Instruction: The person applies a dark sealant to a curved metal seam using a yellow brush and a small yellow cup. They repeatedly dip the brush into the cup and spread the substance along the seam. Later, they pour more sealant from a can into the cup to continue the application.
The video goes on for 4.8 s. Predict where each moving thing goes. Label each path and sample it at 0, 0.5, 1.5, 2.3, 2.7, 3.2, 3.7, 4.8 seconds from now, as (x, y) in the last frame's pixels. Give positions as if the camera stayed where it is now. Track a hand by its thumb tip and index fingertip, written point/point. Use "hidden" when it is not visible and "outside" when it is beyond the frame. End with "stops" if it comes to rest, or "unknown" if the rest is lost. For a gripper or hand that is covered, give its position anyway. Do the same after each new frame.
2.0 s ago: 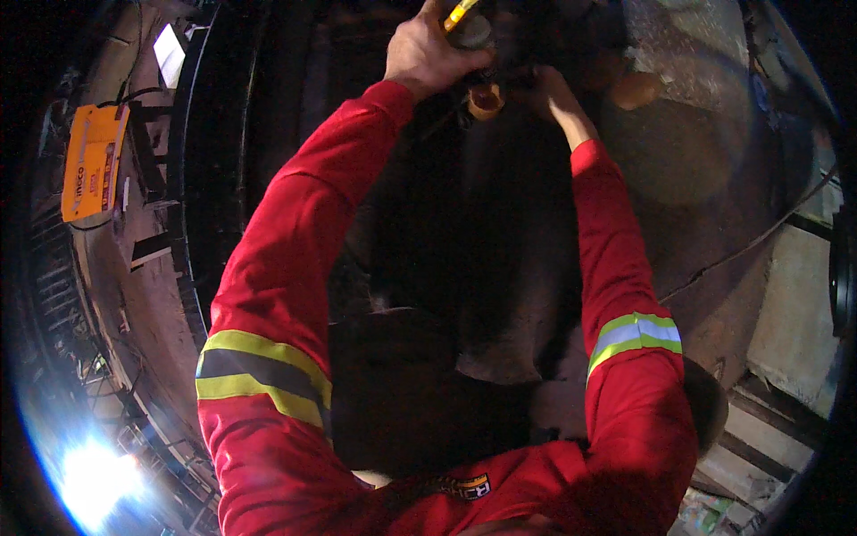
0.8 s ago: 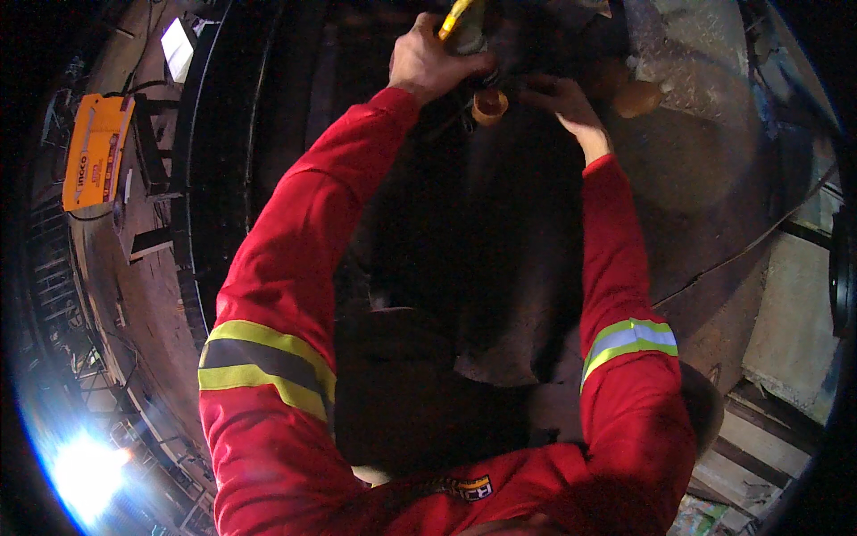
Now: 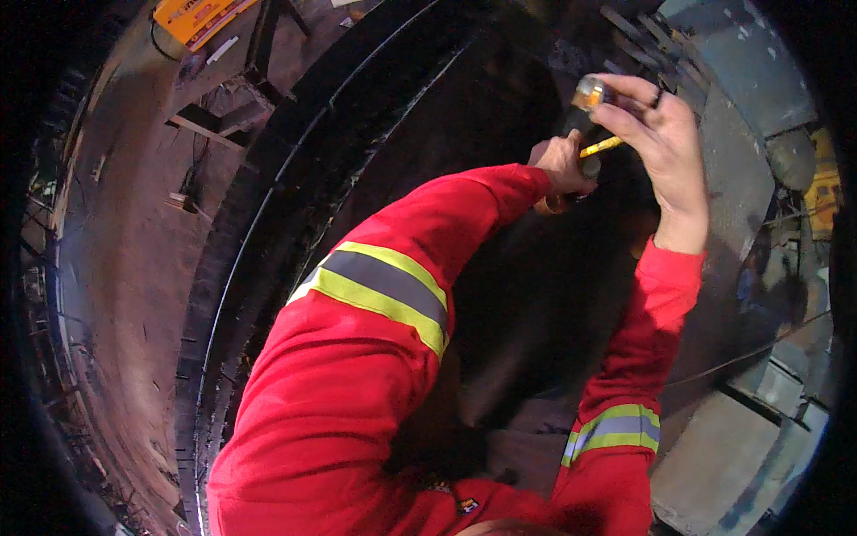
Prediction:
yellow-handled brush: (600, 146) hidden hidden hidden hidden hidden hidden (589, 168)
glass bottle with blue label: (587, 167) hidden hidden hidden hidden (619, 178) (607, 174) hidden
small metal bottle cap: (589, 92) (359, 60) (323, 72) (309, 77) (319, 68) (322, 44) (299, 59) (471, 35)
left hand: (590, 188)/(579, 144) (612, 197)/(602, 161) (610, 194)/(621, 173) (622, 195)/(623, 157) (622, 195)/(622, 152) (621, 192)/(614, 148) (613, 187)/(610, 145) (582, 188)/(572, 152)
right hand: (597, 112)/(589, 84) (411, 77)/(397, 50) (381, 72)/(364, 55) (382, 71)/(366, 56) (382, 64)/(368, 49) (397, 38)/(378, 22) (376, 54)/(357, 39) (563, 81)/(556, 51)

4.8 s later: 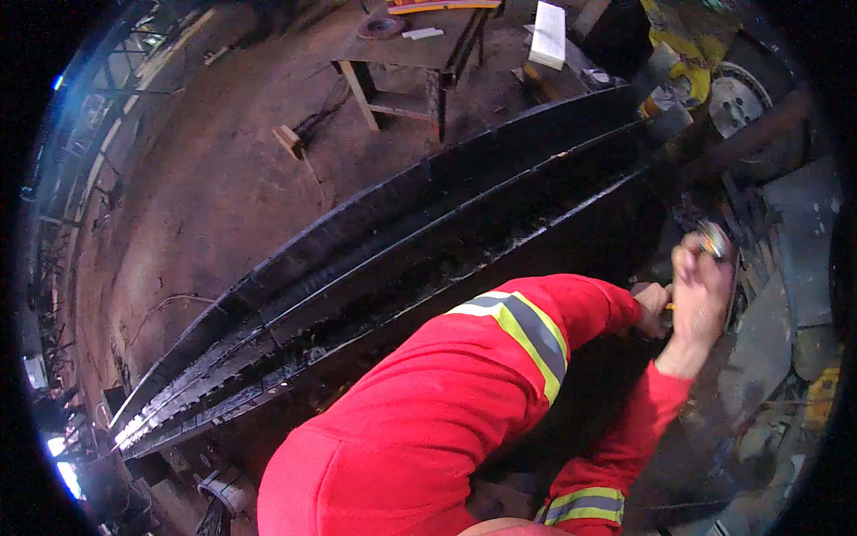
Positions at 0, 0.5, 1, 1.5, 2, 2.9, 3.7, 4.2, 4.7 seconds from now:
yellow-handled brush: (668, 307) (680, 262) (685, 259) (692, 286) (698, 287) (670, 200) (632, 222) hidden hidden
glass bottle with blue label: hidden (672, 282) (665, 279) (673, 299) (677, 300) (684, 318) (703, 349) (712, 356) (700, 348)
small metal bottle cap: (714, 241) (693, 398) (604, 386) (605, 393) hidden hidden (613, 383) stops
left hand: (657, 321)/(660, 287) (665, 291)/(673, 249) (667, 302)/(671, 258) (670, 318)/(685, 274) (676, 315)/(692, 271) (662, 220)/(655, 199) (618, 223)/(620, 209) (637, 241)/(627, 227) (642, 247)/(631, 234)
right hand: (710, 259)/(711, 228) (682, 386)/(688, 390) (601, 373)/(604, 379) (596, 380)/(610, 389) (659, 317)/(672, 310) (683, 314)/(693, 308) (706, 347)/(709, 340) (719, 346)/(717, 343) (707, 336)/(721, 336)

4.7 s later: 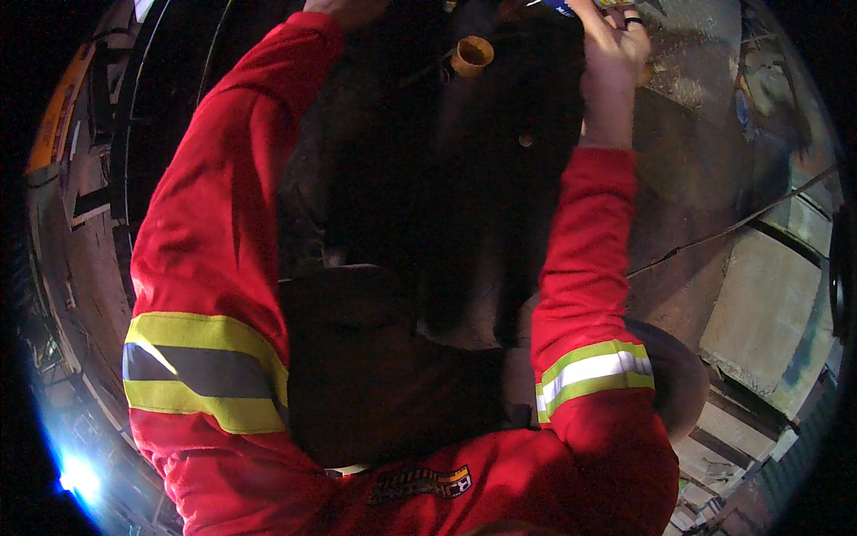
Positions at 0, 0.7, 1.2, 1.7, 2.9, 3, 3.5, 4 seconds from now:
glass bottle with blue label: (569, 5) (515, 19) (543, 52) (538, 58) (564, 28) (576, 13) outside outside
left hand: outside (356, 7)/(347, 0) (348, 11)/outside (349, 10)/outside (361, 8)/outside (363, 7)/outside outside (373, 17)/(362, 11)
right hand: outside (486, 29)/(517, 15) (516, 48)/(536, 46) (511, 65)/(523, 54) (599, 44)/(567, 31) (608, 26)/(573, 17) outside outside

